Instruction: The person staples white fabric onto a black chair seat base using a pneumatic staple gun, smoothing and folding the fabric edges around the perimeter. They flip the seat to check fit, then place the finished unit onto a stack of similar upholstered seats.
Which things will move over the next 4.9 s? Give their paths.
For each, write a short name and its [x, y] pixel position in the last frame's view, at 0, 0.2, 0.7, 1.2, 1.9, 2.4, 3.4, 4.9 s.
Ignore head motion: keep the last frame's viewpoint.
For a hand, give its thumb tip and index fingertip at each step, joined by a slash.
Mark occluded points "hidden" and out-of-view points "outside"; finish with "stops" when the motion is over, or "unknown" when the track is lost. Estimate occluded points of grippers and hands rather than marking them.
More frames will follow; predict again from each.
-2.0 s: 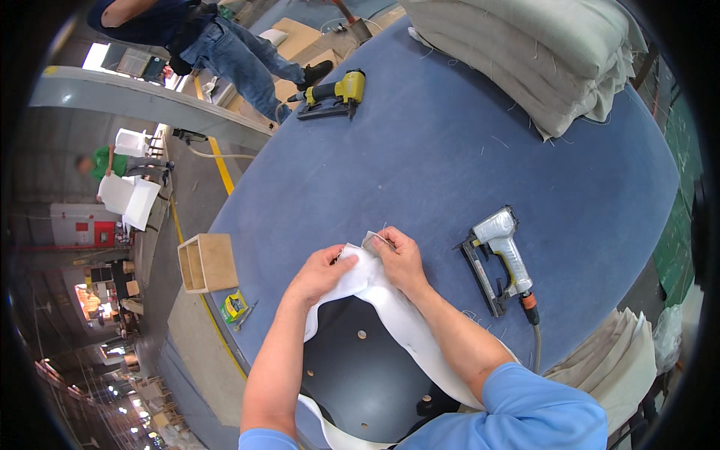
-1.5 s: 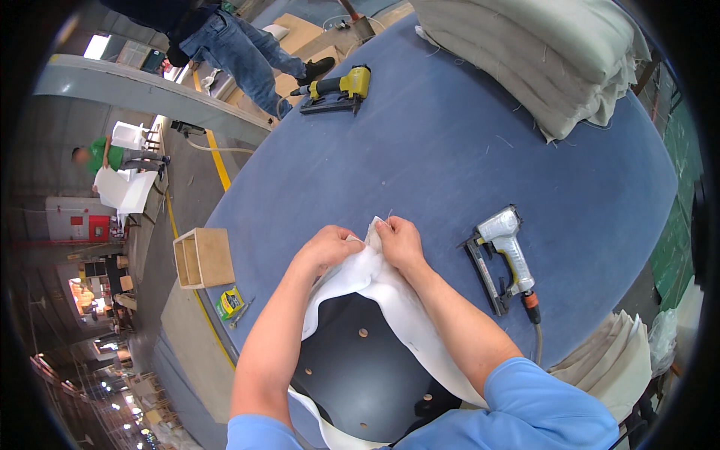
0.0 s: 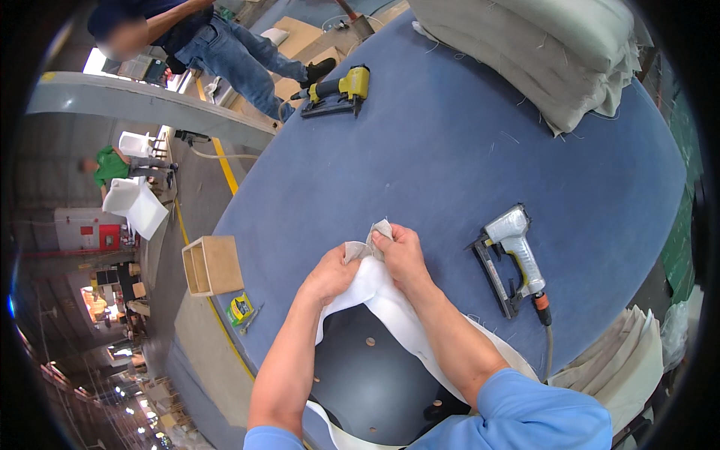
left hand: [364, 260]/[370, 257] [361, 255]/[364, 255] [354, 236]/[361, 239] [362, 241]/[367, 242] [363, 236]/[370, 238] [363, 237]/[370, 239] [364, 249]/[362, 249] [368, 278]/[372, 268]
right hand: [374, 231]/[369, 235] [371, 232]/[367, 238] [371, 224]/[365, 233] [375, 227]/[370, 232] [371, 241]/[370, 239] [373, 244]/[371, 239] [377, 249]/[376, 245] [396, 279]/[383, 269]

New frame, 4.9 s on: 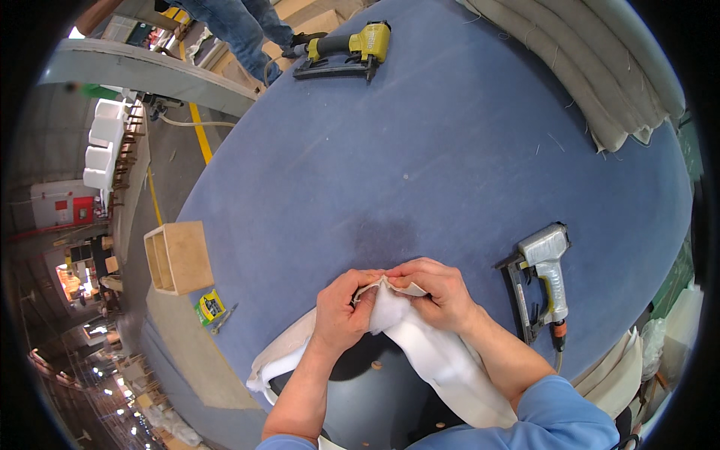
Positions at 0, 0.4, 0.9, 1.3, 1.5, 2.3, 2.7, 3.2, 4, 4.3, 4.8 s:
silver pneumatic staple gun: [540, 279] [540, 279] [540, 279] [540, 279] [540, 279] [540, 279] [540, 279] [540, 279] [533, 266] [419, 259] [391, 267]
left hand: [371, 290]/[377, 278] [370, 291]/[379, 277] [371, 292]/[379, 282] [371, 293]/[378, 284] [374, 299]/[380, 283] [369, 300]/[379, 288] [373, 271]/[388, 268] [383, 268]/[393, 267] [400, 281]/[407, 261] [407, 279]/[408, 257] [412, 283]/[410, 254]
right hand: [406, 293]/[392, 282] [409, 294]/[390, 281] [413, 293]/[388, 277] [409, 299]/[392, 284] [408, 299]/[392, 286] [407, 299]/[390, 293] [401, 310]/[389, 304] [396, 314]/[383, 302] [533, 270]/[538, 236] [455, 271]/[398, 241] [432, 245]/[380, 268]

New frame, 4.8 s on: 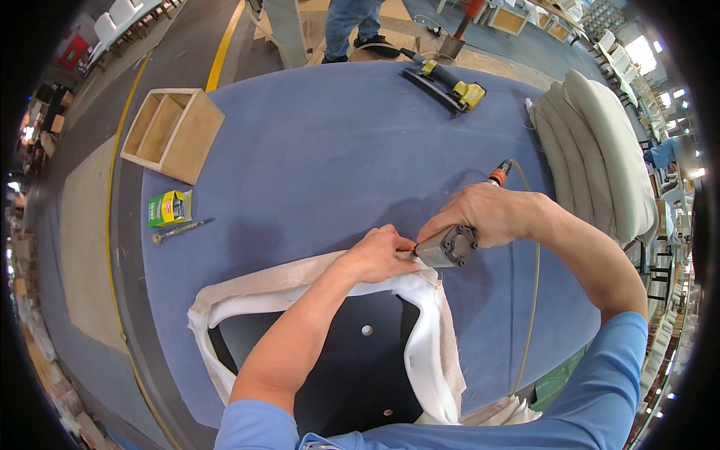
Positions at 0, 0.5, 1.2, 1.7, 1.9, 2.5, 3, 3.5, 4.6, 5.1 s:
silver pneumatic staple gun: [452, 238] [449, 241] [452, 241] [498, 275] [499, 293] [499, 293] [499, 293] [499, 293] [506, 279] [515, 305]
left hand: [417, 270]/[411, 249] [418, 268]/[413, 249] [414, 263]/[411, 243] [270, 268]/[281, 247] [243, 267]/[249, 251] [231, 266]/[233, 253] [222, 278]/[231, 268] [263, 276]/[278, 261] [316, 284]/[322, 253] [315, 285]/[322, 250]
right hand: [469, 240]/[426, 240] [464, 240]/[424, 242] [459, 251]/[431, 236] [494, 260]/[494, 257] [482, 247]/[490, 226] [373, 224]/[370, 215] [392, 247]/[379, 237] [334, 270]/[320, 264] [515, 268]/[526, 255] [503, 290]/[517, 267]

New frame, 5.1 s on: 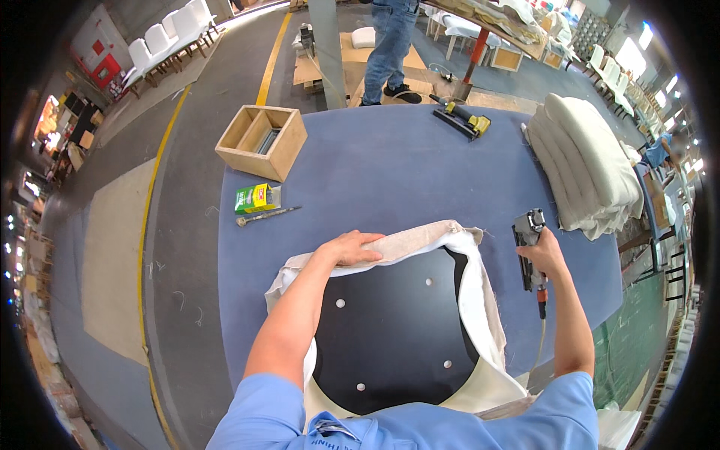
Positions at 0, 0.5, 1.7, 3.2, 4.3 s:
black chair seat with white fabric cover: [391, 330] [392, 327] [394, 322] [350, 363] [465, 370]
silver pneumatic staple gun: [531, 245] [408, 273] [543, 295] [533, 298] [533, 298]
left hand: [384, 258]/[387, 236] [388, 260]/[395, 237] [311, 301]/[290, 287] [303, 433]/[255, 425] [370, 350]/[369, 337]
right hand: [523, 250]/[530, 234] [397, 266]/[406, 257] [543, 278]/[543, 277] [477, 193]/[468, 206] [551, 387]/[562, 333]

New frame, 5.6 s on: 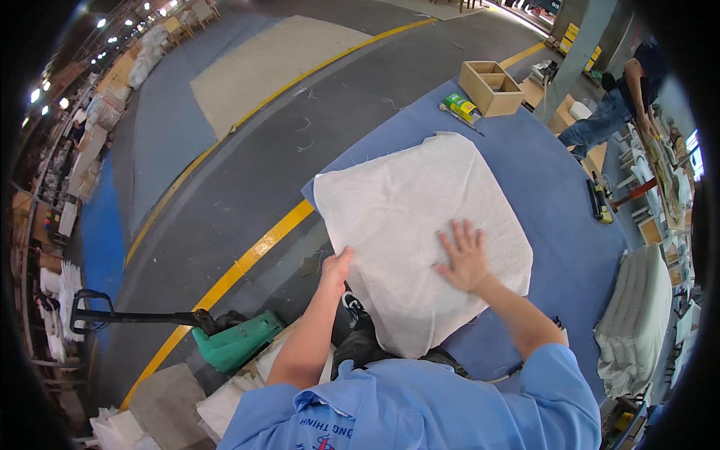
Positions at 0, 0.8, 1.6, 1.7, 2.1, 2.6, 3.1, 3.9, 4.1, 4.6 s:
left hand: [352, 244]/[352, 250] [350, 259]/[358, 261] [343, 255]/[350, 257] [343, 255]/[350, 257] [348, 257]/[356, 264] [343, 255]/[352, 262] [341, 256]/[352, 265] [347, 258]/[356, 263] [346, 257]/[358, 260] [346, 261]/[356, 265]
right hand: [436, 267]/[441, 233] [411, 220]/[415, 180] [357, 224]/[349, 191] [391, 214]/[383, 181] [399, 233]/[407, 190] [346, 232]/[338, 200] [402, 320]/[390, 280] [387, 278]/[383, 239] [348, 276]/[340, 244] [365, 233]/[370, 189]

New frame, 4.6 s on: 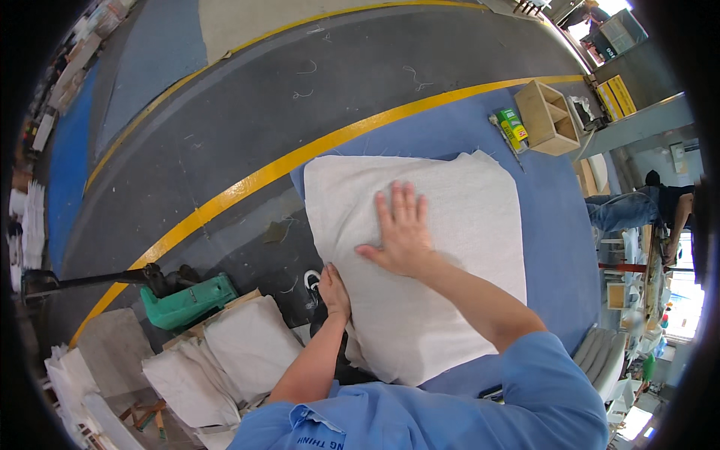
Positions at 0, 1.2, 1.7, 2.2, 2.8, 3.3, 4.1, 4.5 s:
black chair seat with white fabric cover: [419, 259] [416, 253] [419, 253] [411, 251] [408, 251] [418, 251] [426, 254] [465, 239]
left hand: [328, 262]/[337, 267] [322, 250]/[332, 255] [336, 282]/[341, 278] [331, 275]/[338, 274] [328, 272]/[335, 274] [334, 271]/[343, 271] [334, 259]/[341, 255] [383, 212]/[389, 184]
right hand: [364, 246]/[385, 193] [358, 313]/[360, 269] [348, 291]/[349, 249] [442, 231]/[472, 200] [458, 251]/[472, 214] [354, 352]/[350, 313] [509, 238]/[503, 247] [525, 249]/[504, 246]

